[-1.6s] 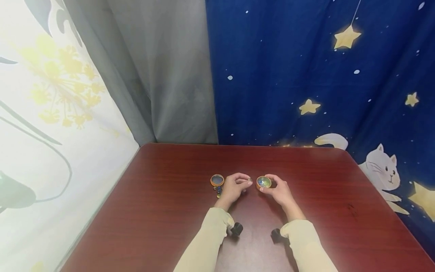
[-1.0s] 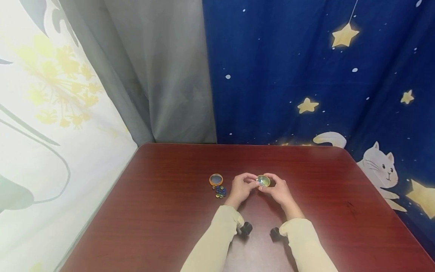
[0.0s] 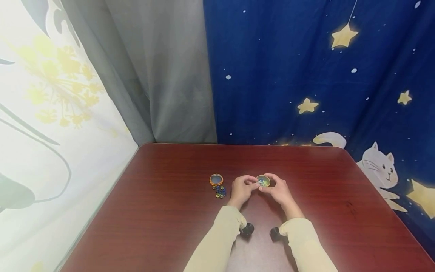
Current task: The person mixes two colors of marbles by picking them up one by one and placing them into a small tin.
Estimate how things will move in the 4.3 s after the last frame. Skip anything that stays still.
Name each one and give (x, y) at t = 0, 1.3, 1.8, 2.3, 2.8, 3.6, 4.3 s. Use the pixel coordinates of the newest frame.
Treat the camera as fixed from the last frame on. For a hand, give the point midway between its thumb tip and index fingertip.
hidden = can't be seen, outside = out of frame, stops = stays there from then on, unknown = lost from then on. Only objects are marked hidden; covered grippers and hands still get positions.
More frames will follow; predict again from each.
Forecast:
left hand: (255, 183) (249, 186) (240, 185) (224, 184) (213, 183) (211, 189) (211, 188)

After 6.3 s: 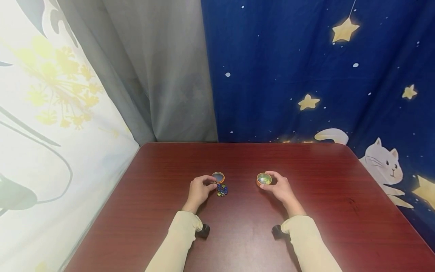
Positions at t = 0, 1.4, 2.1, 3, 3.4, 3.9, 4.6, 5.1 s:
small dark blue marble: (216, 183) (245, 178) (258, 180) stops
left hand: (212, 183) (242, 179) (255, 179) (257, 179) (256, 180) (256, 182) (250, 184) (245, 183)

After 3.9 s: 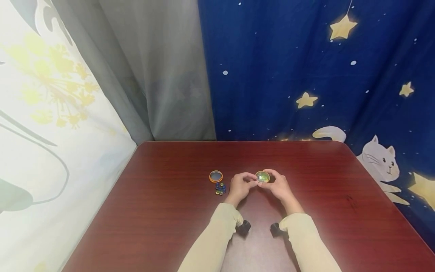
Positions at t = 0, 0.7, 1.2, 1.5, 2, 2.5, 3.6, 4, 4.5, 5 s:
left hand: (254, 181) (249, 183) (243, 181) (234, 181) (224, 183) (218, 190) (214, 194) (214, 194) (214, 193) (214, 189)

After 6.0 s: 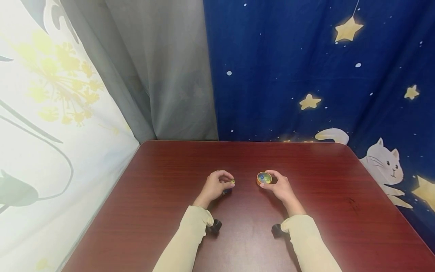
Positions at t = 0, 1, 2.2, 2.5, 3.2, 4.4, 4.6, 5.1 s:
small yellow marble: (233, 181) (246, 179) (249, 178) (255, 179) (261, 179) stops
left hand: (230, 182) (244, 180) (247, 180) (253, 181) (258, 180) stops

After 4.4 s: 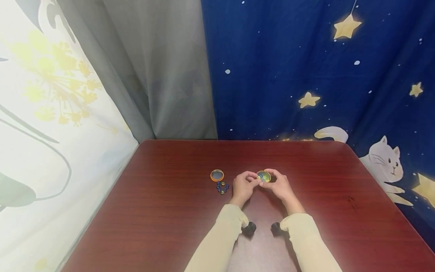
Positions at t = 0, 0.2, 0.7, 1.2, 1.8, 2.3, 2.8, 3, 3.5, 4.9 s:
left hand: (255, 179) (255, 179) (255, 179) (255, 180) (247, 176) (240, 176) (229, 175) (225, 176) (217, 183) (215, 188)

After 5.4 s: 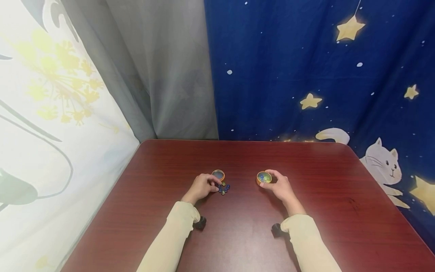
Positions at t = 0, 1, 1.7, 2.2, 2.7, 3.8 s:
small dark blue marble: (220, 187) (220, 187) (219, 184) (220, 181) (223, 179) (242, 177)
left hand: (216, 188) (216, 188) (216, 185) (216, 182) (220, 179) (239, 177)

